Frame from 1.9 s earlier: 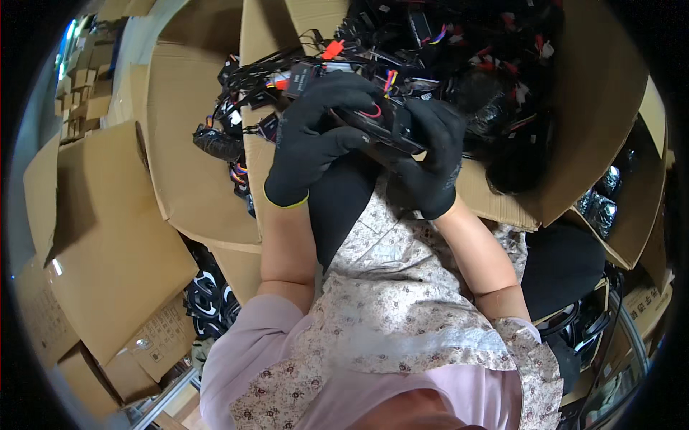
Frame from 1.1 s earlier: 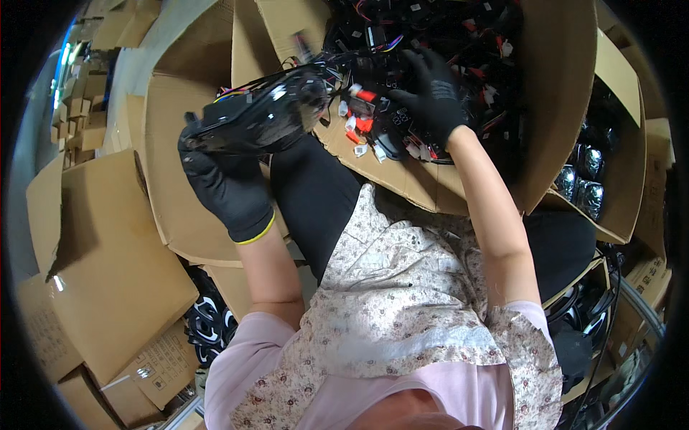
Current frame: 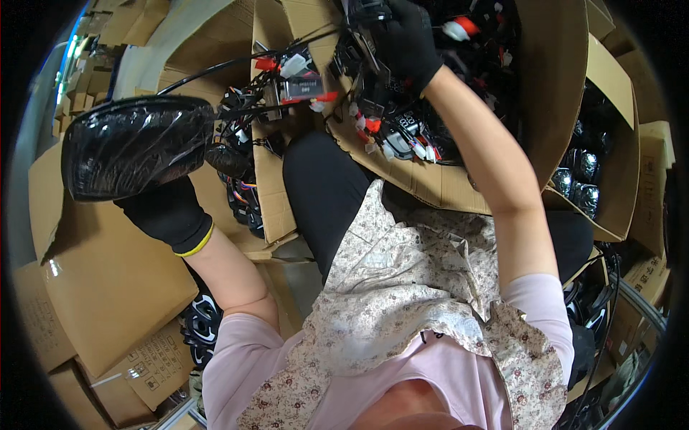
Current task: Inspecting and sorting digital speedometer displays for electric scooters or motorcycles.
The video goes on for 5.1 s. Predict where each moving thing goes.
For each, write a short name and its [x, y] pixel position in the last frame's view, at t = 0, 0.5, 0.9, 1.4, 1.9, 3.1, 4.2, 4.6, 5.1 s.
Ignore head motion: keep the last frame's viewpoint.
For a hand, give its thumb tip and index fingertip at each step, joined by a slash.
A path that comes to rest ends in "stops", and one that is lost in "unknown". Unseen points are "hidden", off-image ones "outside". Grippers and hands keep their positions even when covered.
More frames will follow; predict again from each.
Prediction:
black speedometer with film-wrapped cover: [138, 148] [157, 174] [139, 147] [226, 145] hidden hidden hidden hidden hidden
black digital speedometer with wires: hidden hidden hidden hidden [349, 78] [295, 118] [293, 115] [120, 99] [344, 122]
black digital speedometer with wires: hidden hidden hidden hidden hidden [355, 85] [365, 118] [347, 137] [424, 145]
black speedometer with metal bracket: hidden hidden hidden hidden hidden [464, 22] [448, 85] [459, 77] hidden
left hand: [111, 183]/[113, 139] [131, 193]/[134, 162] [104, 181]/[106, 150] [193, 128]/[196, 122] [283, 68]/[284, 59] [177, 126]/[190, 111] [290, 111]/[292, 89] [62, 154]/[67, 107] [279, 117]/[310, 94]
right hand: [364, 15]/[358, 3] [379, 114]/[375, 106] [341, 36]/[340, 34] [346, 41]/[337, 27] [372, 38]/[371, 14] outside [480, 94]/[470, 68] [493, 82]/[483, 55] [436, 169]/[436, 150]

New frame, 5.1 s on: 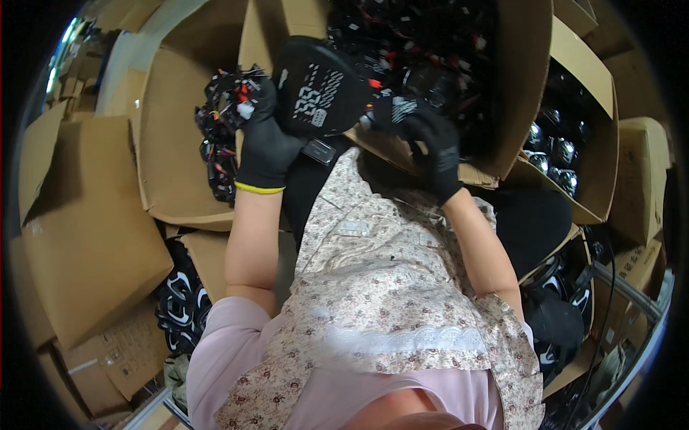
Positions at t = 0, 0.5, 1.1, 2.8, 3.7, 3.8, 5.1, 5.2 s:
black digital speedometer with wires: [320, 88] [340, 109] [347, 101] [373, 76] [374, 88] [375, 89] [366, 84] [367, 90]
black digital speedometer with wires: [396, 113] [391, 132] stops
film-wrapped tinted display cover: [428, 86] [418, 88] [430, 88] [371, 86] [366, 91] [367, 93] [356, 96] [357, 105]
left hand: [260, 82]/[290, 63] [301, 93]/[327, 83] [327, 91]/[348, 77] [353, 86]/[359, 69] [350, 95]/[356, 80] [350, 95]/[357, 79] [363, 124]/[357, 103] [365, 118]/[357, 99]
right hand: [409, 141]/[408, 120] [424, 103]/[428, 72] [431, 115]/[451, 73] [368, 125]/[391, 67] [402, 81]/[399, 80] [401, 83]/[399, 79] [363, 124]/[381, 88] [370, 120]/[386, 79]

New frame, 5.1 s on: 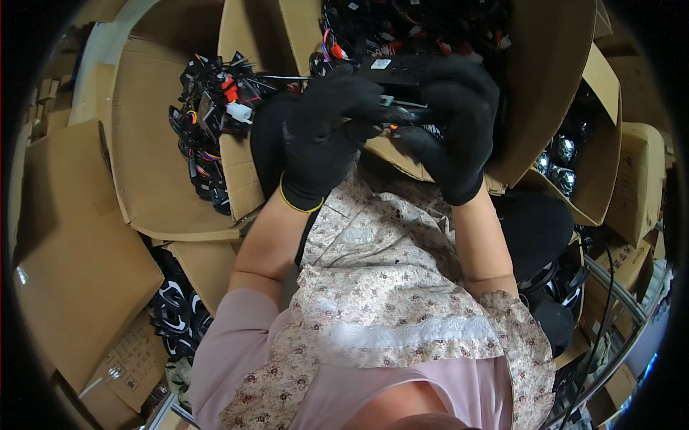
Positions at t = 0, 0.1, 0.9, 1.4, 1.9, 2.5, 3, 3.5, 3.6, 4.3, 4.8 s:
black digital speedometer with wires: [396, 86] [397, 92] [390, 101] [401, 102] [371, 87] [334, 94] [336, 101] [329, 117] [329, 117] [324, 128] [326, 135]
film-wrapped tinted display cover: [401, 114] [400, 125] [388, 133] [408, 137] [375, 102] [341, 106] [341, 109] [344, 137] [345, 136] [340, 151] [329, 157]
left hand: [387, 134]/[382, 108] [389, 126]/[382, 103] [379, 136]/[336, 61] [382, 141]/[382, 95] [324, 124]/[331, 90] [340, 103]/[335, 60] [319, 117]/[305, 77] [334, 145]/[327, 128] [334, 141]/[325, 125] [334, 167]/[314, 139] [312, 159]/[289, 101]
right hand: [388, 135]/[420, 96] [398, 132]/[425, 84] [402, 161]/[416, 129] [443, 153]/[444, 120] [422, 108]/[429, 60] [349, 109]/[350, 79] [346, 137]/[364, 64] [334, 138]/[329, 96] [335, 135]/[330, 96] [335, 149]/[336, 115] [336, 162]/[367, 127]

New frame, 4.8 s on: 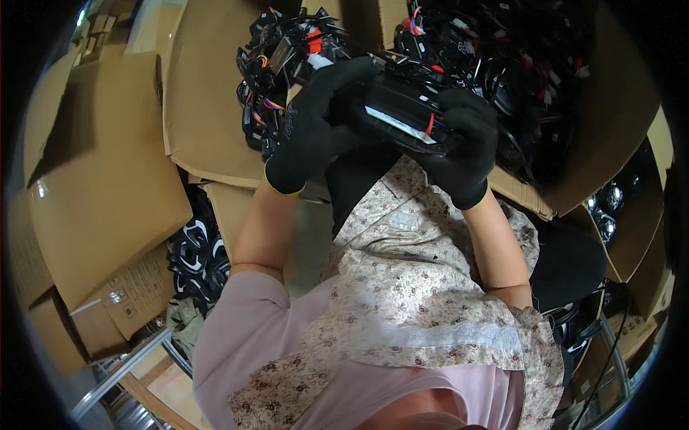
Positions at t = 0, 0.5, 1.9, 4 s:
black digital speedometer with wires: [401, 110] [418, 107] [507, 99] [286, 23]
film-wrapped tinted display cover: [398, 133] [428, 120] [507, 99] [288, 21]
left hand: [380, 131]/[369, 66] [403, 129]/[396, 63] [266, 62]/[271, 34] [254, 15]/[238, 9]
right hand: [403, 140]/[445, 113] [420, 148]/[449, 100] [547, 122]/[513, 73] outside

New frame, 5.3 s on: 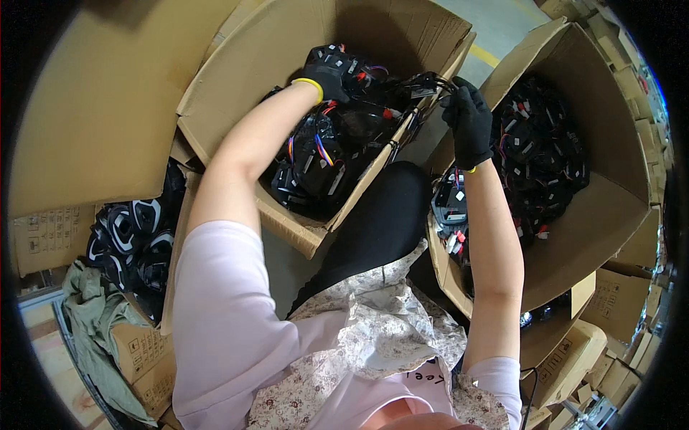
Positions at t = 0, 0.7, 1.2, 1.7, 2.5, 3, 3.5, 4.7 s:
black digital speedometer with wires: [450, 204] [450, 204] [454, 212] [438, 75] [420, 146] [445, 193] [454, 184] [474, 204]
film-wrapped tinted display cover: hidden hidden hidden [489, 239] [481, 245] [497, 205] [461, 197] [473, 222]
left hand: [351, 87]/[350, 62] [383, 68]/[394, 61] [438, 222]/[472, 214] [422, 74]/[462, 65] [385, 165]/[411, 143] [449, 202]/[471, 176] [449, 223]/[451, 176] [437, 212]/[442, 195]
right hand: [460, 88]/[454, 82] [459, 140]/[466, 118] [454, 211]/[456, 201] [488, 258]/[489, 251] [457, 262]/[465, 255] [490, 257]/[489, 239] [418, 237]/[485, 206] [424, 238]/[494, 216]

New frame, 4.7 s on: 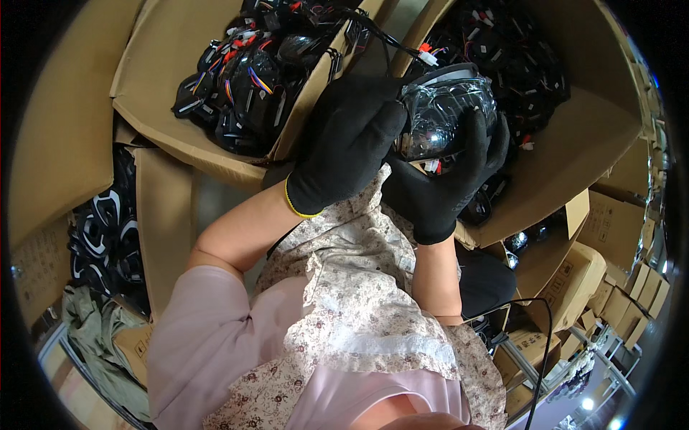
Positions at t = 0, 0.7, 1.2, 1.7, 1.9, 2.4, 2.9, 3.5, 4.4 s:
black digital speedometer with wires: [444, 99] [445, 106] [425, 113] [434, 116] [439, 121] [444, 125] [431, 103] [421, 105] [417, 98]
film-wrapped tinted display cover: [446, 118] [448, 118] [416, 124] [410, 132] [411, 136] [414, 147] [419, 104] [411, 106] [405, 100]
left hand: [397, 109]/[400, 92] [421, 134]/[411, 103] [402, 140]/[397, 101] [389, 146]/[394, 106] [395, 153]/[398, 110] [394, 157]/[402, 116] [391, 112]/[395, 81] [401, 170]/[424, 68] [401, 169]/[418, 93]
right hand: [388, 148]/[470, 107] [402, 148]/[470, 106] [449, 132]/[462, 102] [447, 140]/[453, 122] [428, 152]/[448, 127] [407, 173]/[461, 134] [384, 153]/[432, 87] [376, 153]/[459, 75] [377, 160]/[449, 76]

